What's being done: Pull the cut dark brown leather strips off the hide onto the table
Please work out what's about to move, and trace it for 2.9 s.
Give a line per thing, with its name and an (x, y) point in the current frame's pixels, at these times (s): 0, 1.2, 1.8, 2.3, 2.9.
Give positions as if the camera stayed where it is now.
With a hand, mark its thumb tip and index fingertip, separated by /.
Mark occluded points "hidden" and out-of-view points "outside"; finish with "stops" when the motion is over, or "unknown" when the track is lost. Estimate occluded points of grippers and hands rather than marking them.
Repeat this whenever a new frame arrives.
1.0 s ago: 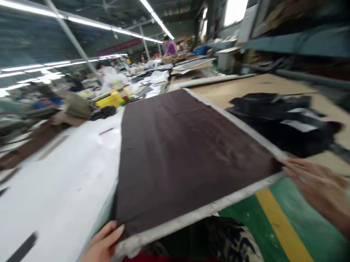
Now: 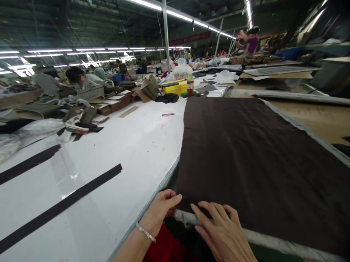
left hand: (184, 194)/(175, 203) (180, 192)/(176, 202) (179, 199)/(178, 199) (180, 194)/(176, 203) (182, 207)/(177, 202)
right hand: (204, 223)/(192, 206) (188, 223)/(181, 204) (190, 224)/(181, 204) (187, 223)/(181, 205) (188, 225)/(183, 208)

